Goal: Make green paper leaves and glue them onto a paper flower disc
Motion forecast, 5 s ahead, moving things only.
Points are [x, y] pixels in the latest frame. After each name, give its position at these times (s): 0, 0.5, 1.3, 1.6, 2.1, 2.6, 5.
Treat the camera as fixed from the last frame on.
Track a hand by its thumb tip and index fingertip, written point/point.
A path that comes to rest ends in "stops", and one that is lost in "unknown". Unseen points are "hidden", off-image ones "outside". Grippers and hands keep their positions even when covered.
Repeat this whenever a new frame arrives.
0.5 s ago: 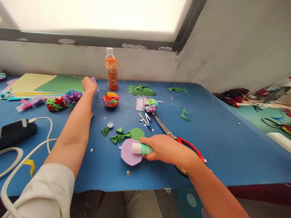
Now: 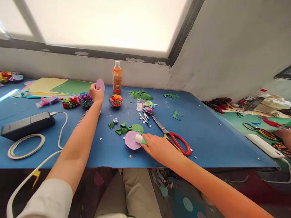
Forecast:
green and white glue stick: [141, 140] [142, 142] [140, 148] [166, 141] [155, 110] [156, 112] [168, 106]
purple paper circle: [100, 86] [110, 97] [121, 104] [131, 117] [134, 141] [134, 142] [136, 138]
left hand: [99, 87]/[99, 85] [112, 98]/[111, 98] [122, 106]/[122, 105] [131, 116]/[130, 113] [136, 134]/[136, 135] [137, 133]/[137, 129] unknown
right hand: [143, 144]/[145, 142] [142, 148]/[139, 138] [142, 153]/[136, 153] [162, 146]/[160, 142] [155, 112]/[153, 106] [156, 113]/[155, 109] [161, 104]/[169, 104]

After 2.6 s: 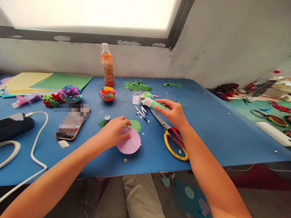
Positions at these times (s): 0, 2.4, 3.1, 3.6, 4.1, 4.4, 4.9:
green and white glue stick: [155, 105] [168, 95] hidden hidden [167, 100] stops
purple paper circle: [129, 141] [132, 136] [132, 136] [134, 134] [137, 132] [132, 126] [126, 122]
right hand: [154, 106]/[153, 101] [160, 95]/[170, 93] unknown

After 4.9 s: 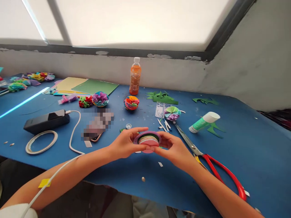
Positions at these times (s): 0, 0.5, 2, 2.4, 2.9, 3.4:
stack of colored paper discs: [147, 143] [151, 141] [144, 138] [148, 144] [144, 134] [141, 132]
left hand: [151, 147]/[149, 129] [152, 150]/[151, 139] [147, 144]/[146, 134] [150, 152]/[150, 135] [146, 142]/[147, 131] [142, 136]/[144, 130]
right hand: [150, 147]/[149, 137] [152, 149]/[155, 142] [157, 137]/[153, 142] [155, 135]/[156, 143] unknown

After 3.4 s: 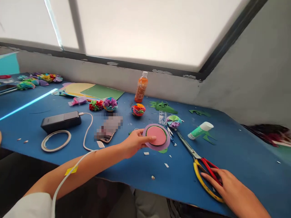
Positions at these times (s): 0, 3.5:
purple paper circle: [157, 137] [169, 163]
stack of colored paper discs: [156, 136] [164, 165]
left hand: [159, 138]/[157, 135] [169, 178]/[166, 157]

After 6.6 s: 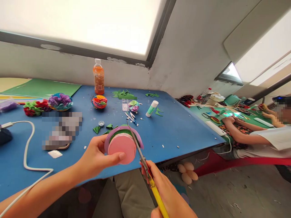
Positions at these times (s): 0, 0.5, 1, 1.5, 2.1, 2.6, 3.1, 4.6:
purple paper circle: [124, 139] [125, 145] [128, 154] [116, 131] [120, 136] [118, 136] [118, 139] [123, 131]
stack of colored paper discs: [122, 147] [124, 157] [127, 167] [116, 139] [122, 146] [120, 147] [122, 151] [123, 146]
scissors with red and yellow handles: [148, 173] [151, 181] [152, 184] [149, 171] [149, 176] [148, 175] [147, 176] [148, 173]
left hand: [125, 154]/[125, 148] [126, 164]/[125, 158] [125, 172]/[120, 172] [120, 141]/[122, 134] [124, 151]/[121, 149] [122, 151]/[118, 150] [124, 156]/[116, 159] [127, 154]/[123, 149]
right hand: [142, 191]/[140, 161] [141, 182]/[142, 182] [139, 196]/[141, 176] [143, 175]/[140, 177] [137, 182]/[137, 170] [140, 181]/[137, 174] [139, 182]/[139, 179] [147, 166]/[135, 170]

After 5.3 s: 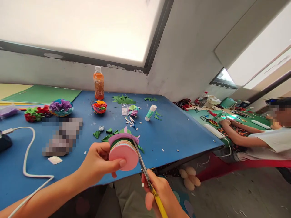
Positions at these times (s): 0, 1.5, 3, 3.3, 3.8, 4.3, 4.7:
stack of colored paper discs: [124, 155] [124, 157] [122, 149] [125, 154] [124, 152] [127, 160] [126, 159]
left hand: [129, 161]/[122, 162] [128, 162]/[126, 161] [124, 152]/[124, 154] [129, 162]/[128, 158] [128, 157]/[125, 159] [129, 167]/[128, 165] [130, 164]/[128, 165]
right hand: [139, 179]/[142, 187] [142, 182]/[137, 179] unknown

